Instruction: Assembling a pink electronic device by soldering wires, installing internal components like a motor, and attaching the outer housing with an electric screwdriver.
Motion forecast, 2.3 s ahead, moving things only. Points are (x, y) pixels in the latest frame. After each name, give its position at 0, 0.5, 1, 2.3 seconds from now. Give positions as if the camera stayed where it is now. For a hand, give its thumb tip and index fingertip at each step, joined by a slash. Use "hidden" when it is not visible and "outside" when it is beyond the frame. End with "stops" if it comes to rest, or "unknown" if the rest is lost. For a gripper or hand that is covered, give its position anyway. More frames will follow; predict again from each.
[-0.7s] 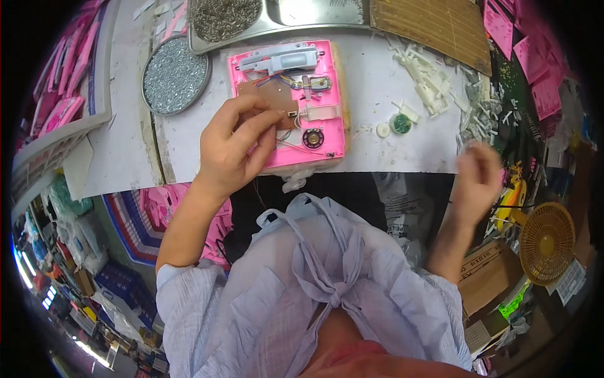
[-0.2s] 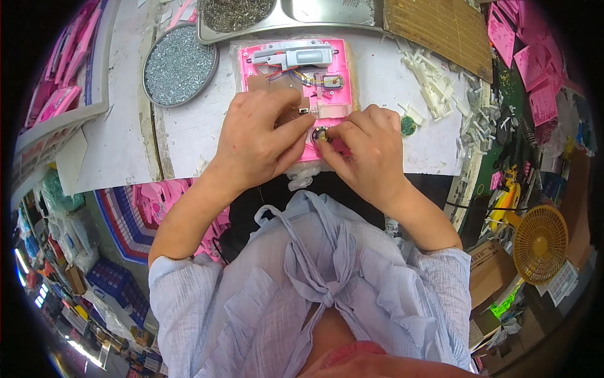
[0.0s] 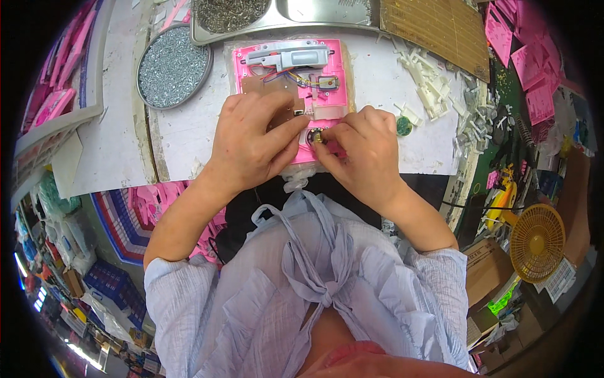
left hand: (289, 135)/(306, 117) (294, 134)/(312, 118) (290, 136)/(308, 120) (314, 81)/(319, 73)
right hand: (321, 144)/(332, 140) (323, 144)/(332, 136) (333, 136)/(342, 127) (339, 85)/(354, 87)

